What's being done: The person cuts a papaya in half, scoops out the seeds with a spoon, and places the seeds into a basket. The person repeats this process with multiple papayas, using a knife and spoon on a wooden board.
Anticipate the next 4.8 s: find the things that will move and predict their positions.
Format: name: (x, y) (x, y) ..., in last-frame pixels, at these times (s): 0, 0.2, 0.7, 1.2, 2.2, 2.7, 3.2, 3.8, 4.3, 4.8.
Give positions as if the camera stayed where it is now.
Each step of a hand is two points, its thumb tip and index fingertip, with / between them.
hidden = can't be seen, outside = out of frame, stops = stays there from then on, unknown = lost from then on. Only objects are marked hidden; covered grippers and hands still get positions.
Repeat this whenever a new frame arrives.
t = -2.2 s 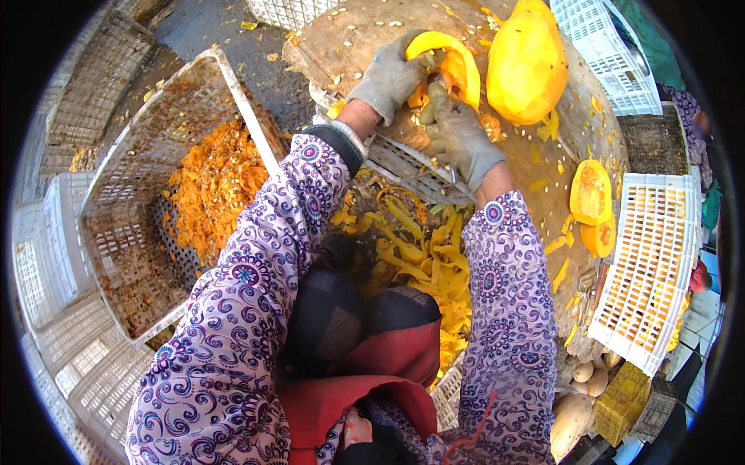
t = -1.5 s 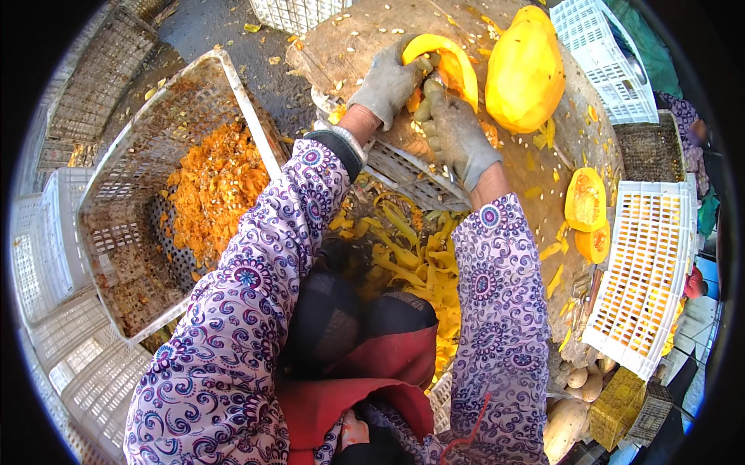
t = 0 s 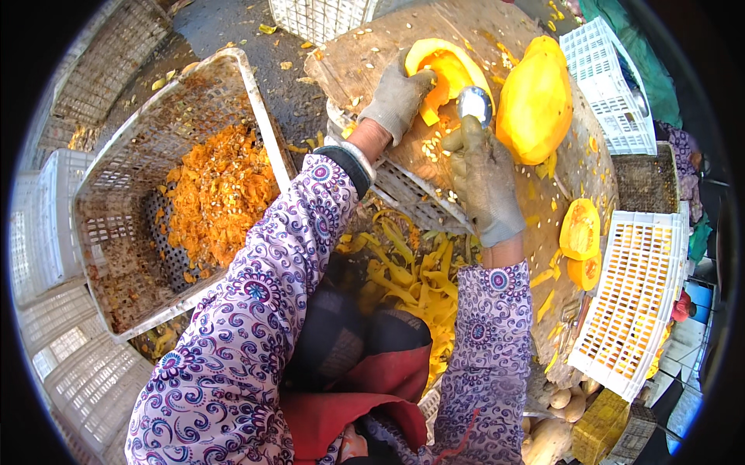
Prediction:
peeled papaya half: (447, 72) (452, 69) (464, 87) (464, 86) (443, 73) (454, 90) (458, 77) (588, 256) (652, 356) (601, 332)
metal spoon: (474, 122) (457, 111) (466, 126) (459, 133) (499, 127) (502, 107) (515, 122) (582, 295) (604, 383) (579, 370)
left hand: (433, 75)/(425, 54) (437, 79)/(430, 54) (449, 98)/(450, 61) (453, 90)/(456, 66) (427, 66)/(428, 57) (439, 70)/(444, 66) (406, 67)/(409, 50) (410, 57)/(424, 56) (403, 54)/(416, 54) (413, 60)/(420, 58)
right hand: (470, 121)/(449, 152) (460, 96)/(440, 130) (475, 108)/(457, 131) (462, 105)/(443, 132) (494, 110)/(474, 125) (468, 110)/(489, 118) (493, 120)/(483, 122) (584, 284)/(564, 275) (639, 375)/(638, 357) (590, 356)/(587, 346)

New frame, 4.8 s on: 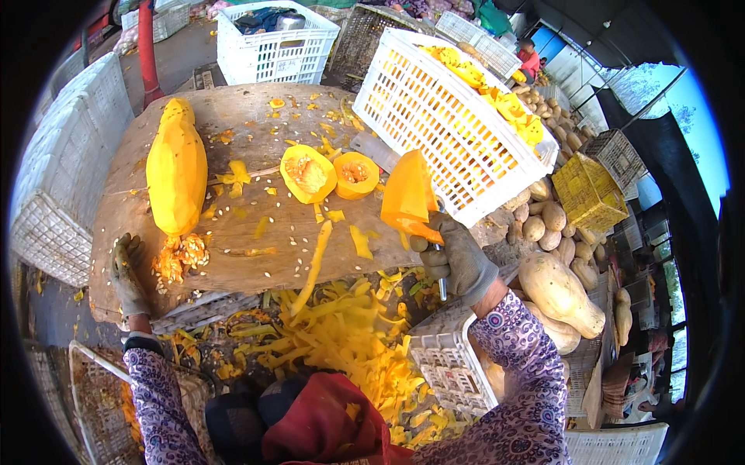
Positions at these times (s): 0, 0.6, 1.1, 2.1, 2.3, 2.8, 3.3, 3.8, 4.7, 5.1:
peeled papaya half: (307, 173) (307, 173) (307, 173) (317, 169) (308, 176) (223, 203) (135, 240) (136, 239) (163, 232) (163, 232)
metal spoon: (440, 238) (437, 129) (352, 230) (339, 166) (337, 154) (272, 187) (143, 210) (141, 207) (172, 270) (181, 265)
left hand: (121, 249)/(128, 236) (121, 250)/(131, 238) (123, 243)/(134, 233) (128, 238)/(135, 227) (127, 241)/(134, 230) (117, 245)/(131, 230) (109, 257)/(116, 235) (105, 255)/(111, 237) (131, 246)/(129, 233) (146, 247)/(130, 230)
right hand: (429, 219)/(418, 218) (437, 98)/(419, 108) (341, 212)/(331, 222) (330, 165)/(346, 150) (320, 173)/(337, 166) (240, 210)/(251, 205) (133, 243)/(148, 227) (137, 235)/(150, 214) (165, 268)/(174, 285) (174, 269)/(175, 276)

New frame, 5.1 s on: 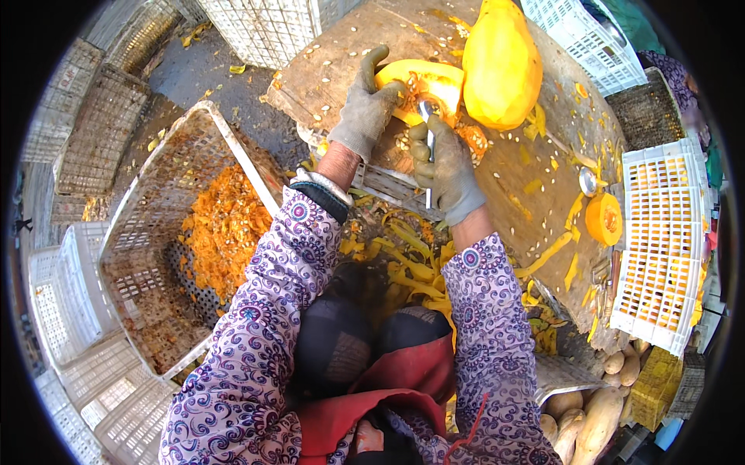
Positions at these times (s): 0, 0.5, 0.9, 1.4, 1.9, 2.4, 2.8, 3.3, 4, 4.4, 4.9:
peeled papaya half: (423, 88) (411, 78) (427, 74) (404, 53) (394, 39) (394, 49) (399, 69) (419, 80) (394, 80) (395, 64) (389, 54)
metal spoon: (430, 137) (432, 142) (432, 144) (434, 147) (415, 87) (407, 86) (413, 101) (435, 103) (448, 63) (486, 57) (421, 81)
left hand: (401, 87)/(389, 55) (393, 72)/(389, 30) (418, 79)/(450, 46) (393, 63)/(386, 19) (383, 56)/(373, 15) (381, 74)/(372, 28) (387, 81)/(372, 49) (410, 92)/(394, 56) (383, 71)/(400, 60) (384, 66)/(369, 34) (377, 66)/(354, 28)
right hand: (418, 133)/(412, 140) (432, 133)/(416, 151) (412, 158)/(416, 142) (436, 130)/(419, 146) (415, 68)/(399, 90) (405, 65)/(392, 86) (411, 79)/(399, 97) (438, 84)/(430, 101) (418, 65)/(434, 72) (467, 52)/(457, 70) (424, 89)/(410, 100)

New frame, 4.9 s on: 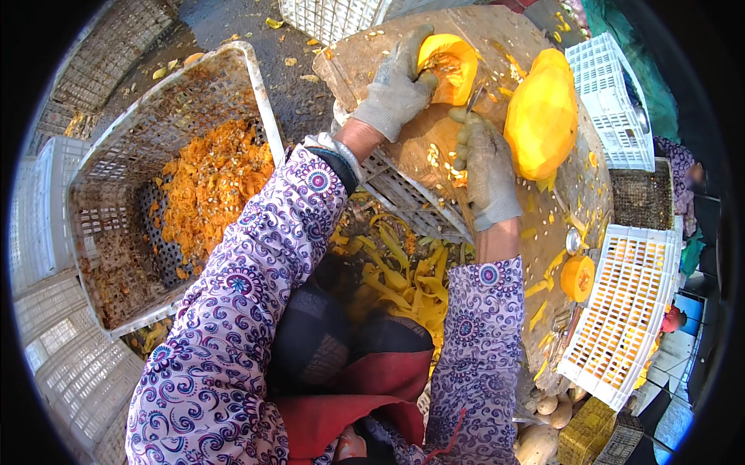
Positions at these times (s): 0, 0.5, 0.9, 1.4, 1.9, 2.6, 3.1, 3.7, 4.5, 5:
peeled papaya half: (449, 69) (451, 67) (462, 74) (455, 77) (450, 69) (465, 73) (462, 80) (460, 82) (458, 77) (452, 80)
metal spoon: (471, 107) (474, 110) (473, 90) (465, 100) hidden hidden (456, 86) hidden hidden (470, 85)
left hand: (432, 75)/(428, 30) (434, 78)/(428, 30) (443, 93)/(442, 39) (438, 87)/(436, 40) (431, 83)/(429, 38) (452, 91)/(445, 53) (444, 95)/(444, 53) (445, 94)/(446, 54) (439, 97)/(438, 59) (443, 98)/(443, 53)
right hand: (474, 116)/(452, 118) (458, 112)/(457, 120) (461, 102)/(476, 94) (464, 126)/(470, 103) (461, 94)/(474, 80) (468, 101)/(474, 86) (460, 111)/(463, 93) (458, 110)/(469, 109) (453, 107)/(459, 99) (463, 107)/(470, 100)

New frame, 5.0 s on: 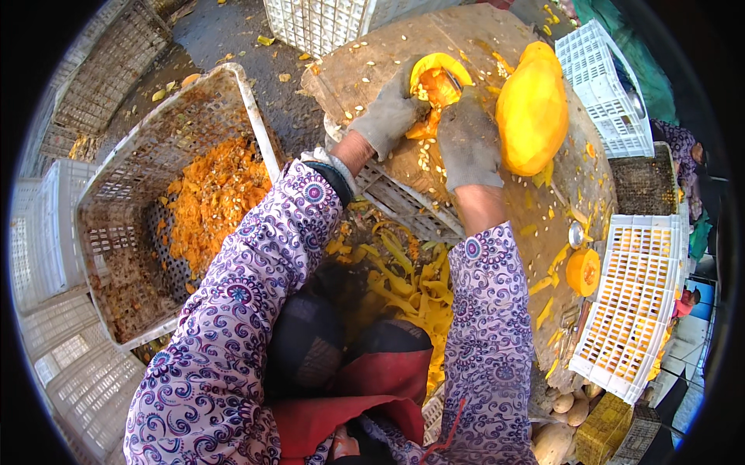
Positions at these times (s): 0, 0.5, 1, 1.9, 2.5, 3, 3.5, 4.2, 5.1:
peeled papaya half: (439, 84) (439, 79) (441, 87) (456, 97) (470, 106) (475, 122) (478, 123) (464, 112) (451, 90)
metal spoon: (456, 87) (439, 79) (436, 100) (453, 133) hidden hidden hidden (472, 130) hidden
left hand: (432, 103)/(428, 58) (432, 100)/(421, 58) (433, 102)/(424, 60) (440, 104)/(431, 65) (449, 123)/(454, 72) (458, 138)/(470, 85) (458, 139)/(478, 87) (451, 126)/(454, 75) (434, 110)/(452, 57)
right hand: (452, 109)/(458, 103) (442, 102)/(451, 93) (448, 118)/(451, 113) (459, 152)/(468, 138) (479, 149)/(485, 136) (486, 156)/(501, 140) (472, 180)/(482, 175) (478, 139)/(471, 136) (450, 107)/(444, 112)

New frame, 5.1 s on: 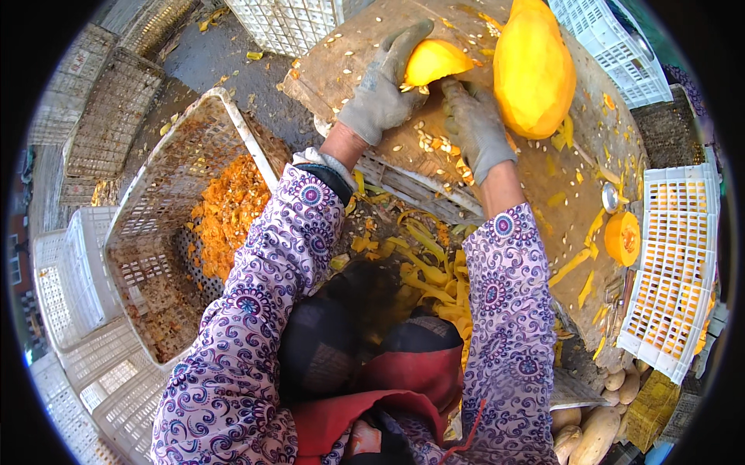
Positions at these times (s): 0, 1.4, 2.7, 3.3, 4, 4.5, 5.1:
peeled papaya half: (438, 62) (417, 46) (435, 58) stops
metal spoon: hidden (436, 96) (452, 93) (449, 150) (440, 142) (443, 123) (433, 129)
left hand: (427, 86)/(428, 27) (397, 51)/(390, 32) (422, 68)/(410, 30) (420, 66)/(403, 29) stops
right hand: (445, 80)/(443, 87) (416, 91)/(422, 97) (431, 82)/(426, 106) (436, 106)/(425, 130) (427, 98)/(416, 128) (422, 84)/(414, 113) (422, 96)/(413, 121)

